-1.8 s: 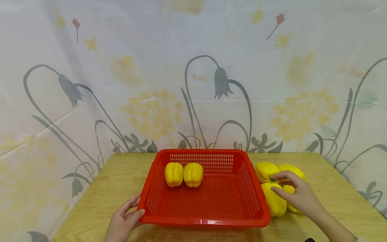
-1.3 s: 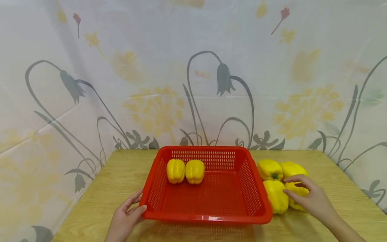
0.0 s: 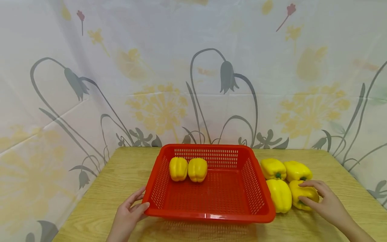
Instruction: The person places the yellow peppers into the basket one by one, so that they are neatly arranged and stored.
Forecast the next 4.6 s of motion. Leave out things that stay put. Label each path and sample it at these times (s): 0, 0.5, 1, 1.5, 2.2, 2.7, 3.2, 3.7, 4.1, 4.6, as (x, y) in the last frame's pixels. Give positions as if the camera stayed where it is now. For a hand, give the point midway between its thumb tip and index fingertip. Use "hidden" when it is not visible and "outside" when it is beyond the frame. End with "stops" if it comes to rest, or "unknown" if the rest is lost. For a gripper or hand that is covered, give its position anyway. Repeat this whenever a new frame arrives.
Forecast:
yellow bell pepper: (304, 195) (307, 199) (306, 202) (305, 201) (306, 196) (306, 187) (298, 177) (286, 170) (274, 166) (260, 161)
right hand: (299, 190) (311, 192) (305, 199) (302, 200) (304, 194) (304, 185) (295, 178) (284, 171) (272, 166) (258, 162)

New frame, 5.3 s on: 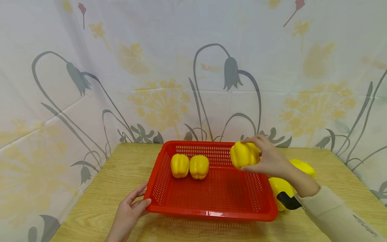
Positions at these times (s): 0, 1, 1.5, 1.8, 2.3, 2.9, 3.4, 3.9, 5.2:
yellow bell pepper: (245, 155) (223, 156) (220, 160) (220, 163) (219, 166) stops
right hand: (242, 156) (221, 156) (218, 159) (218, 162) (218, 166) (219, 166) (220, 160) (226, 157) (257, 165)

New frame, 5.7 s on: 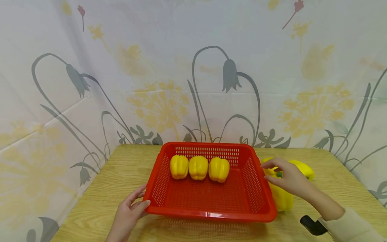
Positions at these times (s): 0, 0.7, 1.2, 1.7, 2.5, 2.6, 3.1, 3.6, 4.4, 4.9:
yellow bell pepper: (282, 198) (282, 198) (282, 198) (280, 192) (279, 191) (279, 191) (281, 187) (285, 178) (283, 166) (273, 160)
right hand: (263, 173) (271, 180) (275, 186) (274, 190) (274, 193) (274, 193) (276, 189) (280, 181) (280, 167) (270, 161)

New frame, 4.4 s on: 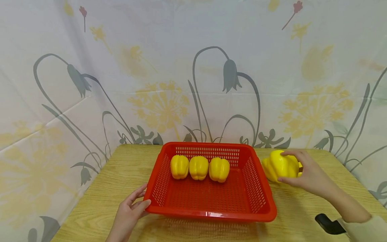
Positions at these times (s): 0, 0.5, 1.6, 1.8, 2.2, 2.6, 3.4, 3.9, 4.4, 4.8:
yellow bell pepper: (283, 166) (273, 160) (244, 153) (240, 153) (230, 153) (220, 155) (201, 163) (188, 169) (181, 182) (182, 190)
right hand: (280, 167) (270, 161) (241, 153) (237, 153) (227, 154) (217, 156) (197, 163) (185, 169) (179, 185) (183, 191)

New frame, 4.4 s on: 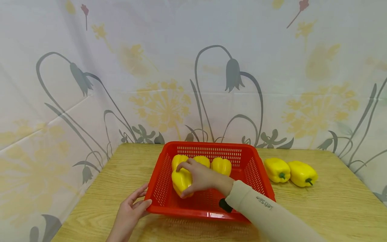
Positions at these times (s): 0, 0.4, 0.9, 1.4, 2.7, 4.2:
yellow bell pepper: (182, 182) (183, 190) (179, 190) (175, 190) stops
right hand: (180, 185) (184, 191) (185, 186) (181, 184) (189, 173) (230, 169)

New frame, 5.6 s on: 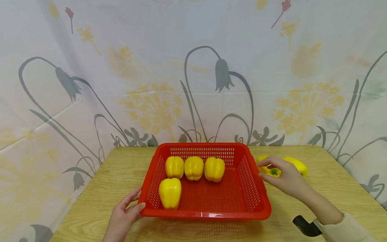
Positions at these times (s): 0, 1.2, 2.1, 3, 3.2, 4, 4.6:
yellow bell pepper: (296, 167) (296, 167) (292, 169) (293, 173) (296, 176) (295, 184) (295, 182)
right hand: (259, 171) (284, 175) (295, 171) (299, 173) (298, 175) (295, 183) (295, 182)

